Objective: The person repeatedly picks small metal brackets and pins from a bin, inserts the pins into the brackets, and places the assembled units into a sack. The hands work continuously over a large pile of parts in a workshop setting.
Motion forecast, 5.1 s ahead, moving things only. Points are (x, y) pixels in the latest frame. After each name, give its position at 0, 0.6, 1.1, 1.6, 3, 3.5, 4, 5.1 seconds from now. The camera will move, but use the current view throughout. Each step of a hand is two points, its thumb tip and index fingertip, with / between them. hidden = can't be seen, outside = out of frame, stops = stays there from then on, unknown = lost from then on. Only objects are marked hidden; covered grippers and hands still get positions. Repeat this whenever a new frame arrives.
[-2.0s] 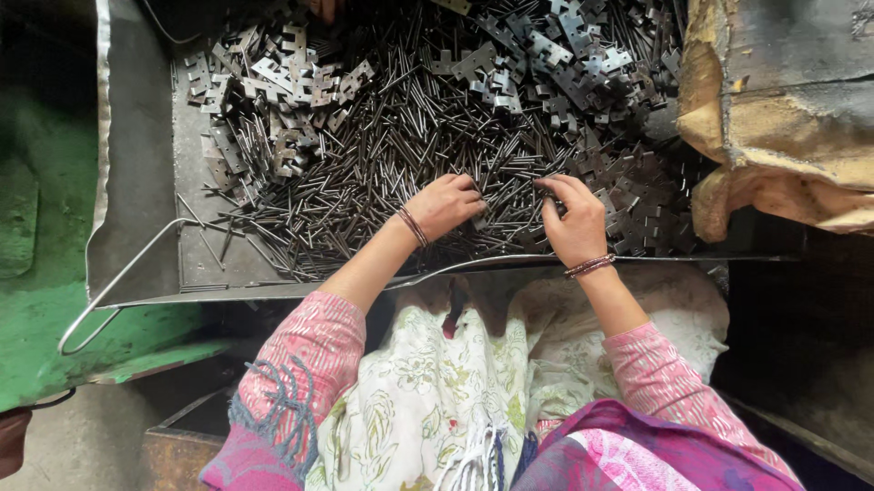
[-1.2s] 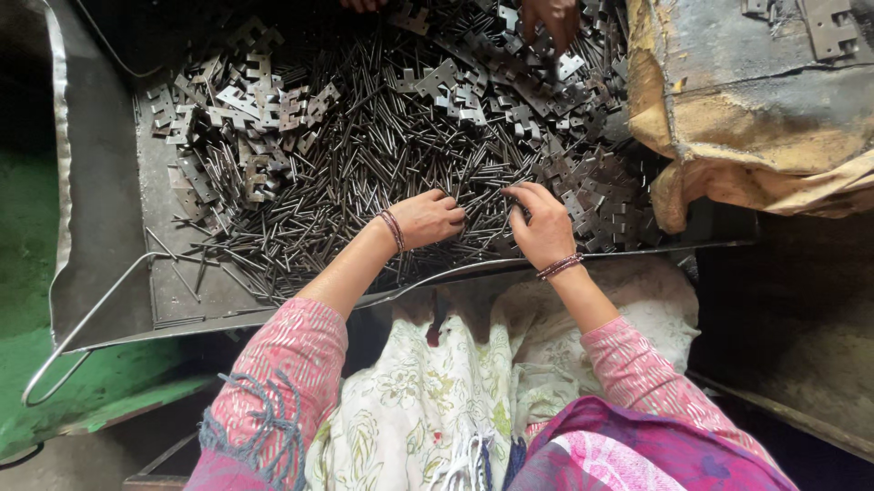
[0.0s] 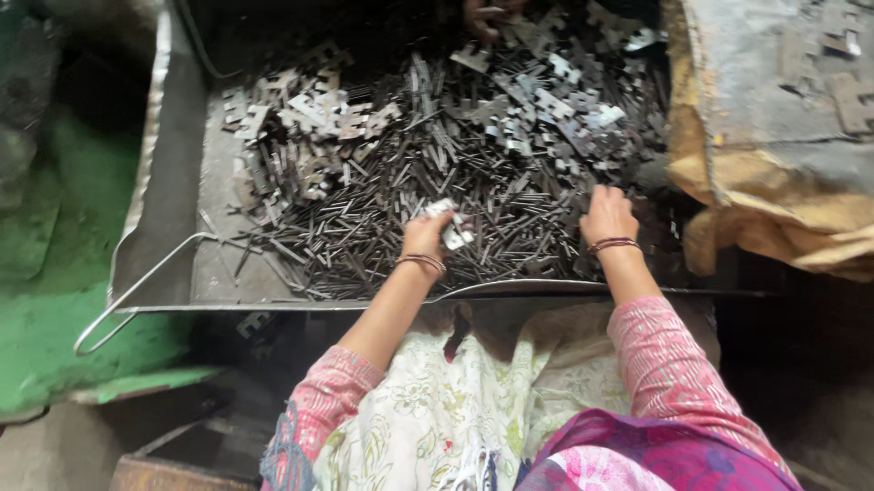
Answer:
dark notched hinge leaf: hidden (579, 198) (454, 230) (470, 238) hidden hidden hidden hidden
left hand: (452, 210)/(456, 207) (458, 218)/(459, 218) (445, 204)/(468, 222) (456, 214)/(471, 221) (488, 211)/(509, 218) (268, 161)/(260, 148) (292, 175)/(278, 164) (378, 200)/(377, 191)
right hand: (587, 216)/(599, 200) (581, 204)/(589, 194) (481, 246)/(453, 235) (492, 220)/(476, 197) unknown

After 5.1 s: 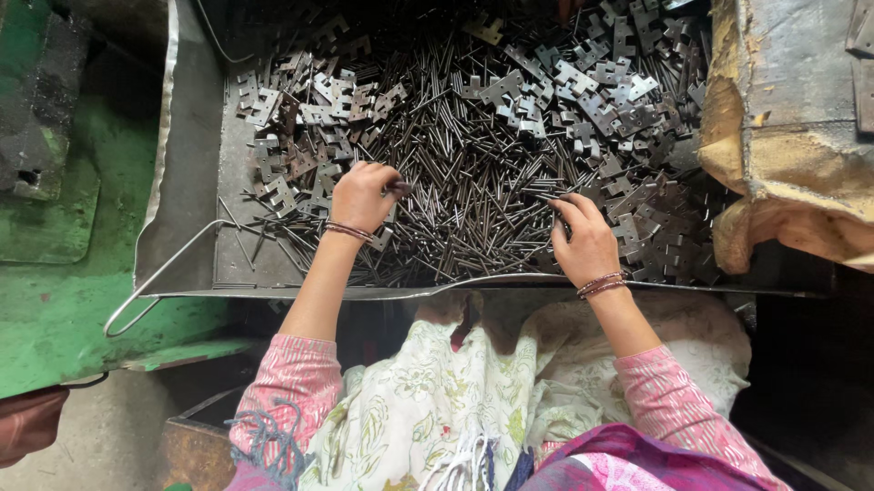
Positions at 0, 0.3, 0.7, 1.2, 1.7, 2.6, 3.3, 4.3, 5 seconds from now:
grey notched hinge leaf: (397, 188) (407, 212) (416, 211) (504, 209) (496, 188) (467, 198) (478, 212) (475, 198) (471, 196)
dark notched hinge leaf: hidden hidden hidden hidden hidden (608, 205) (475, 213) (485, 199) (484, 202)
left hand: (396, 193)/(396, 184) (375, 207)/(400, 199) (412, 214)/(407, 206) (499, 228)/(505, 219) (497, 196)/(497, 186) (485, 203)/(474, 185) (462, 184)/(486, 191) (465, 191)/(471, 171) (478, 192)/(470, 167)
right hand: (558, 221)/(554, 201) (558, 225)/(554, 204) (559, 223)/(556, 203) (568, 221)/(565, 198) (573, 221)/(569, 202) (609, 216)/(609, 201) (489, 223)/(483, 219) (497, 208)/(494, 187) (497, 214)/(491, 190)

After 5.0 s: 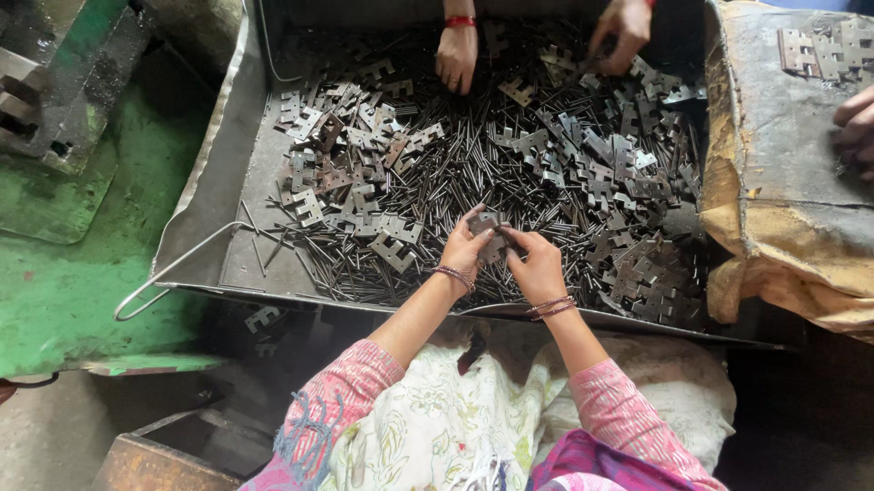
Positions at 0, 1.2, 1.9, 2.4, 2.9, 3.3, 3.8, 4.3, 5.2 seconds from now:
grey notched hinge leaf: (485, 232) (489, 227) (543, 230) hidden hidden hidden hidden hidden hidden
dark notched hinge leaf: (496, 239) (496, 232) (548, 233) hidden hidden hidden hidden hidden hidden
steel notched hinge leaf: hidden hidden hidden (408, 237) (397, 214) (442, 211) hidden hidden (484, 248)
left hand: (491, 229)/(485, 206) (489, 225)/(497, 213) (505, 244)/(513, 221) (399, 235)/(407, 222) (399, 222)/(396, 208) (436, 213)/(433, 203) (407, 222)/(417, 215) (484, 253)/(485, 249) (486, 240)/(489, 233)
right hand: (508, 251)/(505, 228) (489, 250)/(507, 220) (543, 239)/(546, 219) unknown

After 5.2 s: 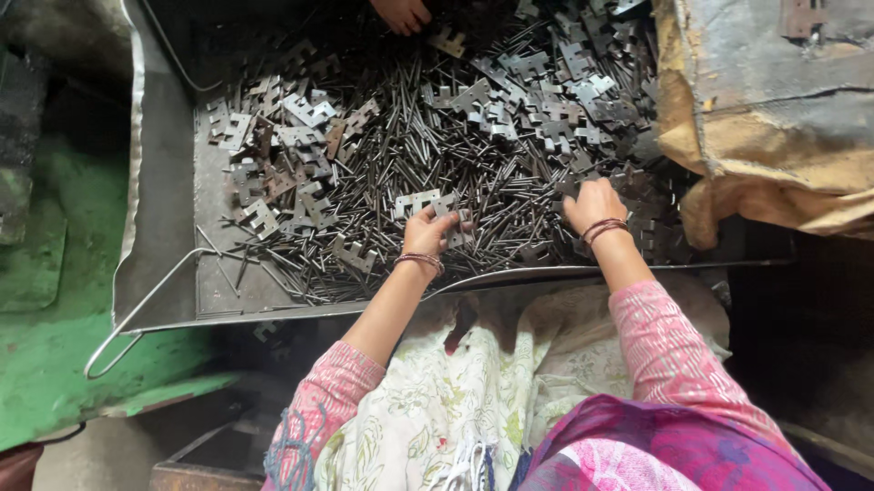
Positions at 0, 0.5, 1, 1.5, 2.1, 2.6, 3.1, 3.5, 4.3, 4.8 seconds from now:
steel notched hinge leaf: (455, 222) (449, 220) (457, 215) (453, 211) (510, 180) hidden hidden hidden hidden hidden
dark notched hinge leaf: (571, 188) (556, 182) (458, 212) (463, 212) (519, 184) hidden hidden hidden hidden hidden
shiny silver hinge leaf: (417, 203) (417, 203) (417, 203) (417, 203) (417, 203) (431, 198) (434, 202) (437, 205) (481, 199) (457, 225)
dark notched hinge leaf: hidden hidden hidden hidden hidden hidden hidden hidden (585, 215) (595, 199)
left hand: (454, 214)/(456, 206) (454, 208)/(454, 204) (447, 204)/(455, 197) (445, 203)/(453, 192) (446, 198)/(450, 183) (421, 199)/(429, 183) (422, 206)/(428, 202) (440, 204)/(444, 195) (470, 202)/(471, 194) (467, 217)/(466, 212)
right hand: (567, 200)/(581, 196) (555, 192)/(566, 178) (465, 210)/(469, 199) (464, 221)/(464, 200) (519, 201)/(518, 169) unknown

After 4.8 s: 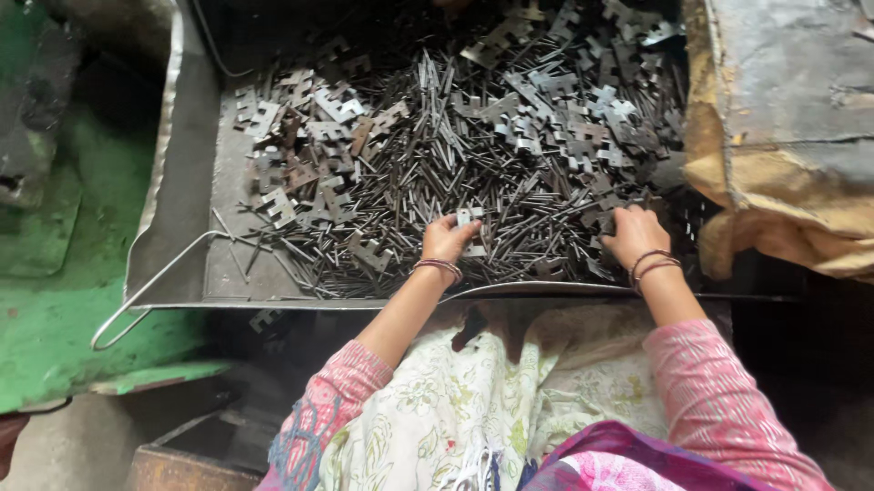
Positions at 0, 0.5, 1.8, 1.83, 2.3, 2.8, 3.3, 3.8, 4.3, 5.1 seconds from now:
shiny silver hinge leaf: (471, 230) (470, 224) (515, 203) (519, 198) (844, 90) stops
dark notched hinge leaf: (605, 220) (492, 210) (522, 208) (526, 202) (864, 90) (866, 94) stops
dull grey hinge leaf: (369, 251) (369, 251) (369, 251) (369, 251) (383, 256) (411, 246) (438, 237) (466, 227) (462, 224) (456, 211)
dark notched hinge leaf: hidden hidden hidden hidden hidden hidden hidden hidden (599, 185) (467, 205)
left hand: (479, 225)/(478, 219) (472, 212)/(477, 211) (499, 210)/(505, 195) (495, 213)/(500, 198) (368, 255)/(385, 237) (408, 213)/(420, 204) (458, 233)/(459, 232) (476, 221)/(477, 214) (471, 219)/(473, 216) (455, 200)/(470, 200)
right hand: (604, 241)/(616, 222) (504, 227)/(513, 217) (524, 221)/(526, 188) (533, 217)/(534, 185) (833, 110)/(860, 82) (746, 147)/(747, 123) (559, 247)/(550, 229) (618, 216)/(613, 208) (605, 194)/(610, 185) (463, 228)/(469, 203)

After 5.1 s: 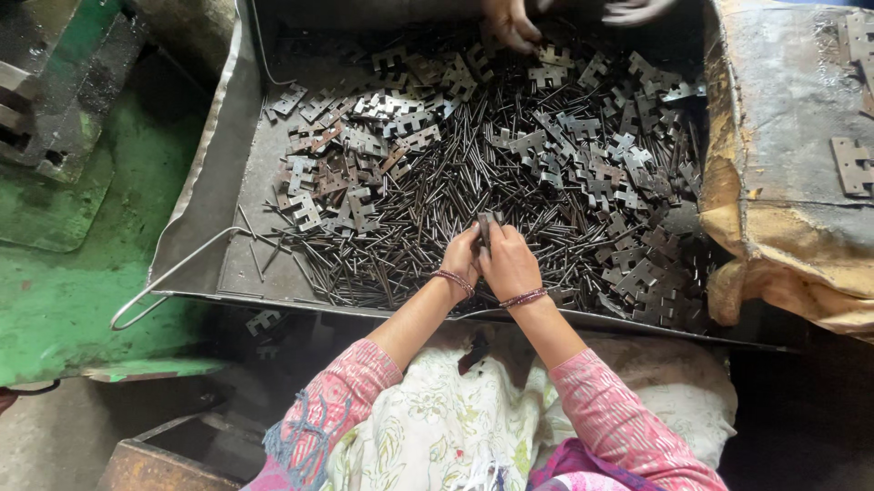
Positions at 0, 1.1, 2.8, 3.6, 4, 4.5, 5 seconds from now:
bright notched hinge leaf: hidden hidden (394, 197) hidden hidden hidden (485, 245)
left hand: (475, 224)/(490, 226) (479, 221)/(494, 222) (395, 206)/(398, 205) (488, 243)/(505, 217) (512, 266)/(522, 256) (509, 257)/(511, 250) (490, 235)/(488, 231)
right hand: (484, 249)/(491, 227) (497, 242)/(497, 224) (713, 247)/(705, 226) (592, 287)/(591, 264) (593, 286)/(592, 264) (586, 282)/(585, 264) (643, 280)/(648, 276)

